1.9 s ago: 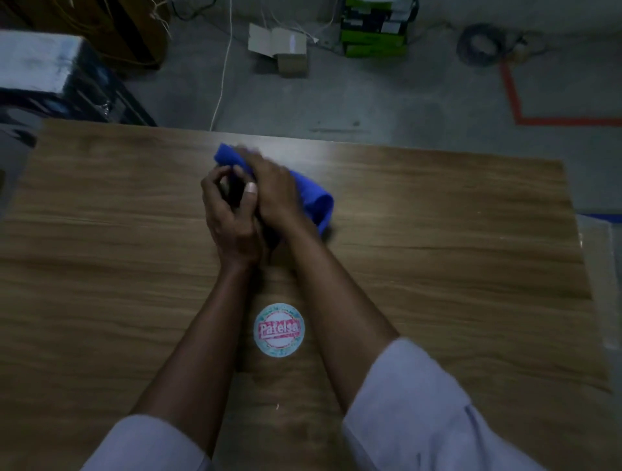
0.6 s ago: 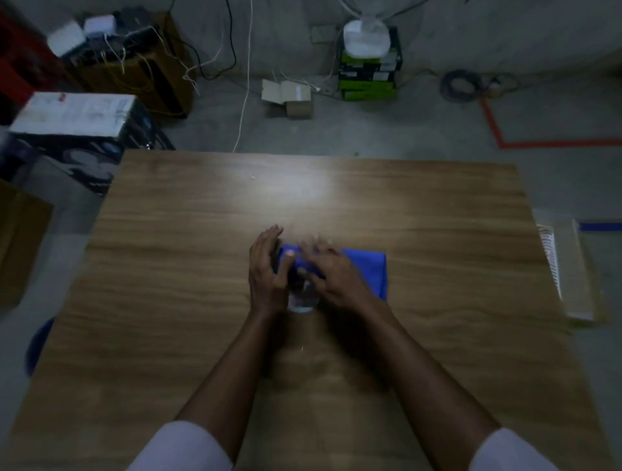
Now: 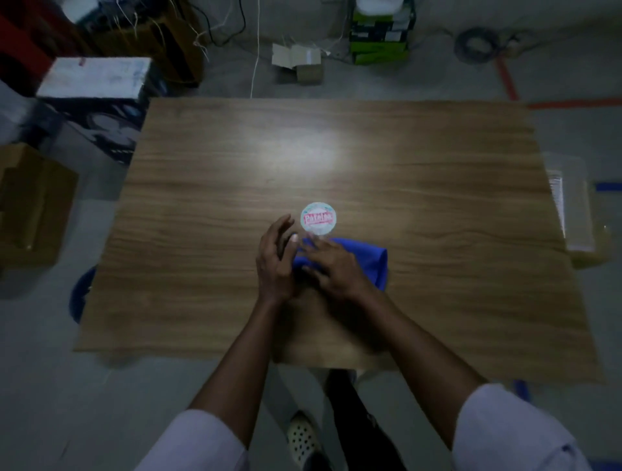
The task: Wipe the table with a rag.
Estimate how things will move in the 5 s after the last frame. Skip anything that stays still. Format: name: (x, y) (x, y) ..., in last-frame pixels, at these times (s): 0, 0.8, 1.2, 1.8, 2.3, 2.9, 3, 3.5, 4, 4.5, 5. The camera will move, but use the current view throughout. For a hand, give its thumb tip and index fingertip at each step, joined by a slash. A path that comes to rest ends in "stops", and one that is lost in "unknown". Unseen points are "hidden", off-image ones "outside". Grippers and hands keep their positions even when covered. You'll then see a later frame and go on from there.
blue rag: (345, 262) (330, 360) (333, 329) (339, 314) (286, 324) (308, 327) (341, 302) (289, 297) (262, 254) (310, 218) (281, 268)
left hand: (296, 236)/(290, 218) (275, 318)/(283, 300) (253, 331)/(264, 313) (264, 307)/(266, 286) (259, 301)/(244, 270) (264, 302)/(255, 277) (263, 300)/(256, 276) (250, 264)/(244, 250) (246, 235)/(234, 219) (259, 246)/(246, 225) (260, 241)/(245, 221)
right hand: (305, 269)/(299, 246) (317, 346)/(309, 341) (294, 317)/(317, 286) (332, 307)/(361, 283) (270, 314)/(275, 279) (292, 322)/(297, 286) (322, 286)/(337, 255) (275, 290)/(276, 258) (242, 249)/(240, 219) (293, 211)/(299, 184) (267, 269)/(260, 236)

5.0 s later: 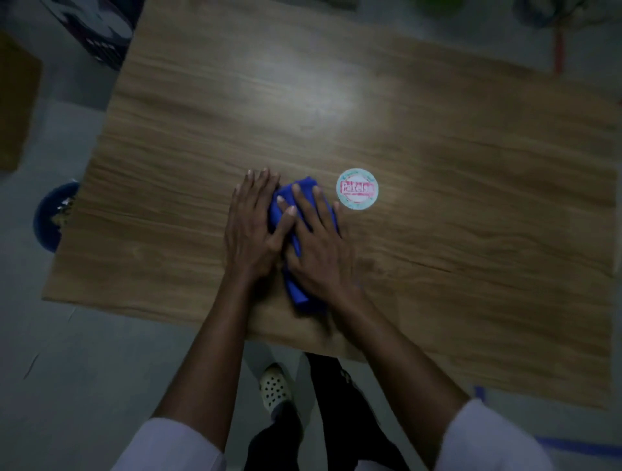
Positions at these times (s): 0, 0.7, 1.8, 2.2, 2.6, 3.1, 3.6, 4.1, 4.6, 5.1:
blue rag: (306, 243) (330, 163) (413, 90) (356, 88) (337, 56) (383, 71) (344, 148) (310, 189) (323, 175) (284, 300)
left hand: (288, 207)/(269, 176) (308, 137)/(291, 121) (324, 97)/(300, 74) (320, 94)/(297, 72) (324, 94)/(296, 71) (323, 93)/(289, 67) (309, 90)/(290, 75) (291, 170)/(273, 146) (276, 229)/(272, 201) (236, 296)/(221, 261)
right hand: (290, 240)/(286, 199) (314, 153)/(322, 117) (402, 69)/(422, 43) (337, 71)/(354, 40) (315, 28)/(337, 7) (369, 43)/(387, 19) (318, 145)/(303, 118) (284, 176)/(276, 144) (301, 156)/(310, 125) (267, 286)/(280, 245)

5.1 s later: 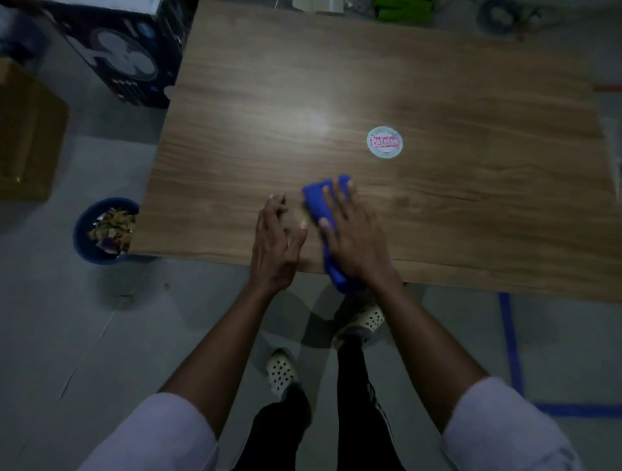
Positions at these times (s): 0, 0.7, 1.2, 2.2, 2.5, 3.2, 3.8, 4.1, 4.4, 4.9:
blue rag: (339, 233) (258, 283) (282, 252) (303, 213) (327, 247) (273, 230) (273, 166) (302, 237) (286, 182) (334, 171)
left hand: (305, 221)/(284, 203) (231, 225)/(228, 219) (221, 226)/(228, 224) (256, 220)/(246, 195) (251, 217)/(251, 198) (240, 190)/(230, 170) (261, 194)/(233, 160) (251, 192)/(231, 168) (267, 196)/(244, 167) (297, 138)/(283, 119)
right hand: (325, 219)/(330, 188) (242, 278)/(230, 257) (269, 252)/(257, 227) (283, 202)/(285, 174) (332, 228)/(334, 204) (249, 218)/(242, 194) (249, 154)/(262, 120) (284, 229)/(296, 193) (265, 168)/(284, 138) (321, 151)/(340, 128)

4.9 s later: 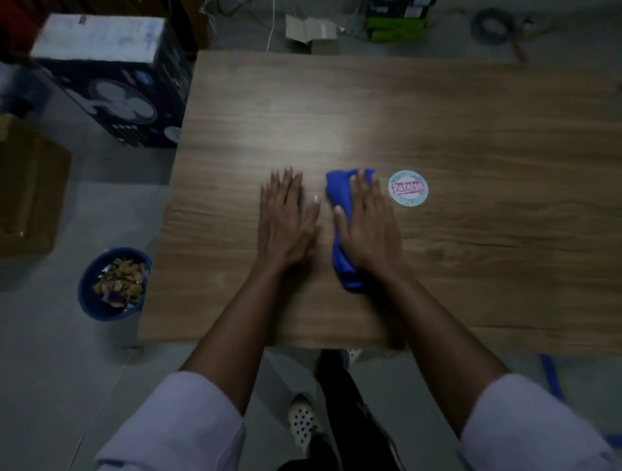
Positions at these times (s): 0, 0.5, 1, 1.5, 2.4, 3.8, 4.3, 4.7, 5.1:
blue rag: (356, 227) (321, 197) (310, 119) (365, 110) (284, 88) (256, 87) (237, 80) (244, 109) (284, 99)
left hand: (314, 199)/(296, 175) (299, 112)/(285, 100) (302, 108)/(277, 93) (310, 112)/(280, 93) (280, 117)/(259, 102) (271, 96)/(249, 79) (222, 109)/(191, 92) (235, 111)/(210, 91) (223, 109)/(201, 92)
right hand: (340, 208)/(358, 179) (303, 184)/(301, 152) (288, 109)/(291, 83) (351, 94)/(364, 74) (265, 76)/(268, 54) (231, 83)/(228, 61) (214, 64)/(221, 41) (227, 103)/(218, 79) (264, 87)/(273, 62)

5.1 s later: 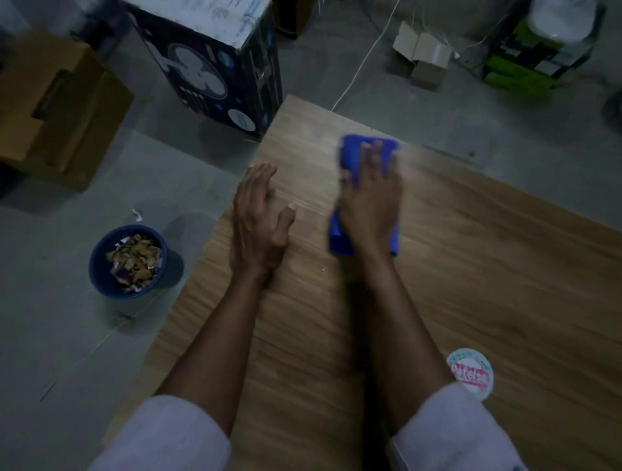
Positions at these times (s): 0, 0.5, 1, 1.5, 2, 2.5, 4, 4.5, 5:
blue rag: (366, 196) (411, 263) (323, 313) (317, 285) (315, 411) (183, 393) hidden outside (204, 321)
left hand: (291, 202)/(273, 167) (289, 213)/(284, 187) (256, 295)/(254, 281) (212, 352)/(216, 326) (209, 399)/(202, 351) (172, 425)/(157, 369) unknown
right hand: (349, 176)/(371, 148) (400, 246)/(409, 213) (302, 315)/(295, 273) (286, 263)/(320, 231) (288, 381)/(315, 340) (150, 395)/(162, 342) unknown

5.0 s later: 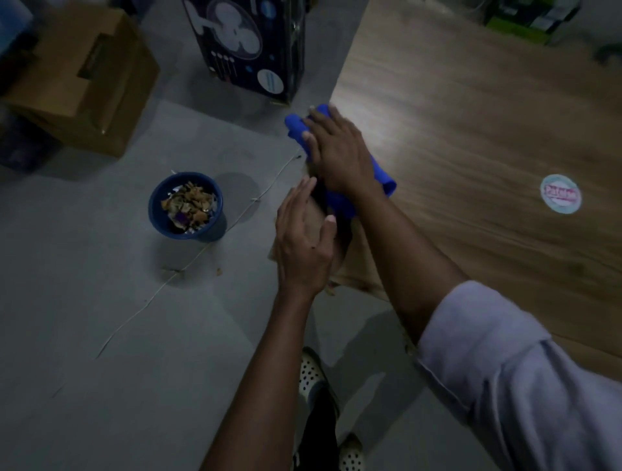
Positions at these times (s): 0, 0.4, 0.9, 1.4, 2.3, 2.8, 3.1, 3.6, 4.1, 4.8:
blue rag: (338, 161) (334, 232) (347, 159) (375, 81) (393, 35) (376, 41) (439, 48) (405, 58) (553, 95) (427, 34)
left hand: (328, 215)/(312, 180) (328, 204)/(307, 170) (321, 153)/(289, 140) (344, 63)/(327, 63) (372, 41)/(349, 36) (383, 47)/(361, 20) (393, 71)/(371, 41) (387, 70)/(371, 40) (397, 74)/(396, 41) (426, 12)/(406, 0)
right hand: (308, 133)/(308, 117) (298, 231)/(294, 191) (312, 143)/(317, 114) (346, 55)/(352, 36) (366, 9)/outside (352, 18)/(356, 3) (420, 15)/outside (387, 27)/(400, 6) (553, 61)/(576, 55) (407, 16)/outside

